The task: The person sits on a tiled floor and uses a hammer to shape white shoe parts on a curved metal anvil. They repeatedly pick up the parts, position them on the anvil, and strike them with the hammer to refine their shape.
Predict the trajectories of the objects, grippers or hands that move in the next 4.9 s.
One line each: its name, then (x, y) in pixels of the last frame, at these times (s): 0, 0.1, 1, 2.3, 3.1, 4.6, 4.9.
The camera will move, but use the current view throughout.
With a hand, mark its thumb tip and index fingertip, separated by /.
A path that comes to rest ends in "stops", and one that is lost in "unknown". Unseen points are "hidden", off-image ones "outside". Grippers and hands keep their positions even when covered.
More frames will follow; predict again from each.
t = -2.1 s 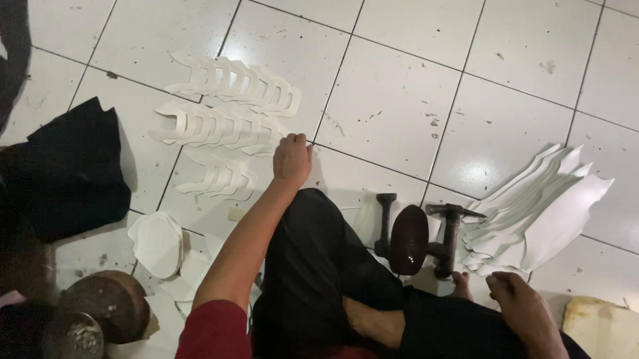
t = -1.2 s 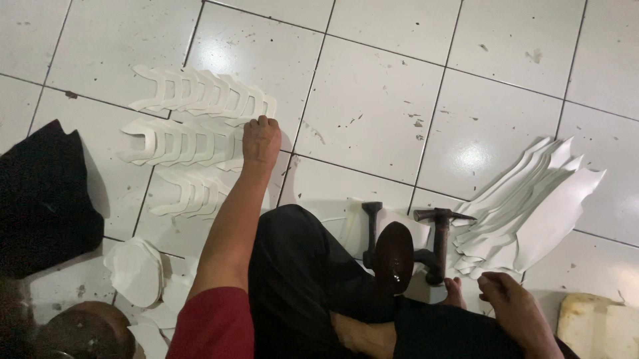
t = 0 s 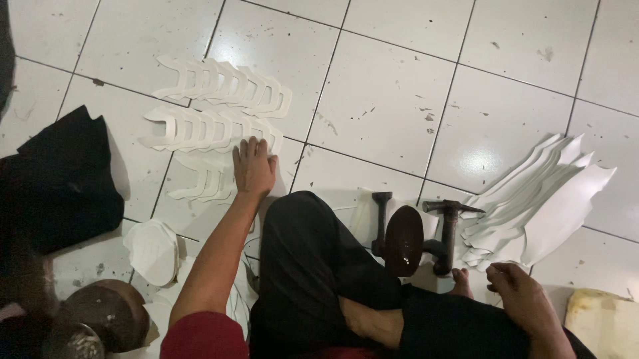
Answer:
dark cobbler's hammer: (448, 228) (448, 228) (448, 228) (467, 224) (457, 285) (439, 267) (439, 263)
white U-shaped shoe part: (286, 101) (286, 101) (287, 103) (402, 262) (405, 247) (410, 245) (410, 242)
left hand: (273, 157)/(263, 142) (276, 150)/(264, 136) (289, 122)/(295, 116) (403, 262)/(412, 250) (400, 249)/(402, 245) (403, 251)/(413, 245) (401, 249)/(409, 245)
right hand: (489, 271)/(487, 273) (490, 270)/(487, 273) (491, 263)/(489, 266) (461, 236)/(471, 233) (445, 295)/(466, 277) (438, 286)/(454, 254) (445, 284)/(453, 252)

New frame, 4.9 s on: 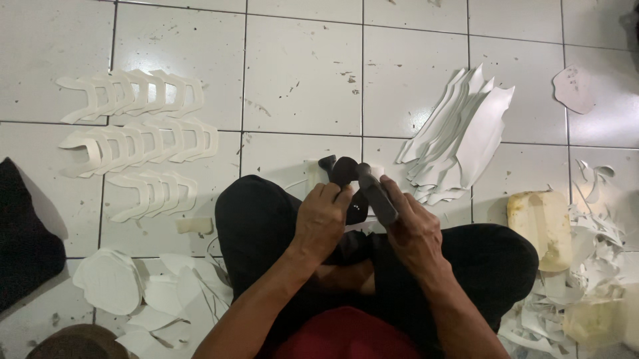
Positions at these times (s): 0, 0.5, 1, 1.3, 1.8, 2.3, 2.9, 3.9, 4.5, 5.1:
dark cobbler's hammer: (378, 197) (377, 197) (376, 201) (383, 192) (385, 197) (373, 206) (380, 206) (423, 197) (433, 194) (450, 195)
white U-shaped shoe part: (352, 188) (349, 194) (349, 196) (355, 188) (357, 187) (346, 205) (349, 199) (354, 222) (341, 221) (370, 248)
left hand: (344, 195)/(349, 190) (348, 198)/(344, 200) (352, 192)/(351, 193) (362, 187)/(357, 184) (354, 189)/(353, 189) (350, 191)/(347, 192) (351, 195)/(345, 198) (363, 197)/(360, 196) (341, 239)/(344, 224) (376, 232)/(380, 229)
right hand: (388, 213)/(384, 181) (382, 214)/(379, 179) (379, 219)/(377, 180) (385, 210)/(388, 175) (386, 211)/(388, 178) (381, 220)/(378, 184) (378, 215)/(380, 182) (405, 202)/(422, 180) (418, 207)/(421, 199) (432, 201)/(433, 199)

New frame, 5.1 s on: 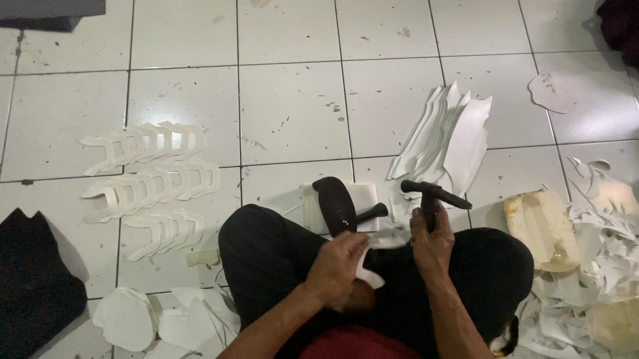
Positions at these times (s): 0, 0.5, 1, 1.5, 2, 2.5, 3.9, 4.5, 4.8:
dark cobbler's hammer: (431, 202) (373, 211) (370, 208) (366, 205) (358, 212) (357, 217) (358, 215) (355, 219) (362, 218)
white U-shaped shoe part: (363, 261) (338, 210) (333, 218) stops
left hand: (366, 245)/(371, 242) (329, 210)/(331, 194) (336, 206)/(336, 203) (340, 202)/(339, 201) (340, 206)/(335, 205) stops
right hand: (417, 211)/(419, 208) (367, 223)/(375, 196) (367, 222)/(371, 191) (366, 219)/(368, 187) (364, 227)/(362, 195) (363, 227)/(355, 197) (366, 233)/(357, 197) (367, 233)/(357, 201) (370, 230)/(361, 196)

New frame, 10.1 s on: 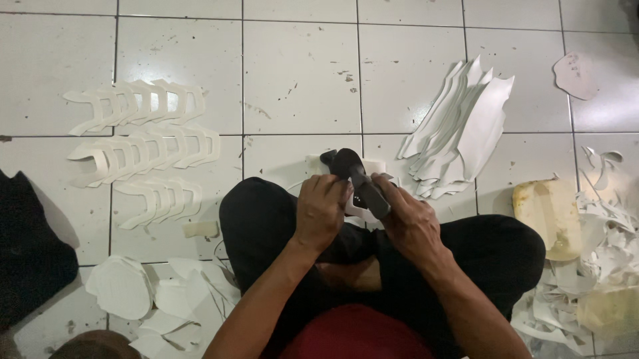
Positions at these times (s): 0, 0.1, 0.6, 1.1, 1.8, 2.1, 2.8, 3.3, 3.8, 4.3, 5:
dark cobbler's hammer: (370, 194) (380, 195) (377, 192) (380, 193) (377, 191) (380, 191) (374, 197) (371, 198) (378, 200) (378, 194) (385, 190)
right hand: (383, 210)/(374, 177) (388, 212)/(383, 176) (386, 212)/(380, 175) (387, 207)/(382, 175) (382, 208)/(376, 175) (386, 210)/(382, 176) (375, 210)/(371, 176) (381, 214)/(372, 179) (385, 214)/(379, 178) (386, 210)/(382, 175) (388, 199)/(385, 169)

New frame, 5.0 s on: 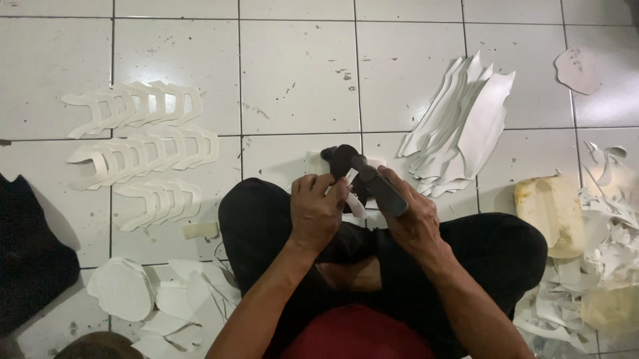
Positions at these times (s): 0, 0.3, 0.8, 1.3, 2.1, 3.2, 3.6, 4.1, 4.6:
dark cobbler's hammer: (381, 188) (378, 194) (371, 188) (368, 192) (364, 200) (370, 196) (366, 198) (375, 197) (375, 195)
right hand: (385, 197)/(381, 167) (379, 203)/(377, 173) (377, 204)/(372, 173) (378, 207)/(369, 176) (376, 217)/(368, 183) (380, 209)/(370, 175) (381, 215)/(369, 180) (386, 214)/(377, 178) (382, 214)/(375, 176)

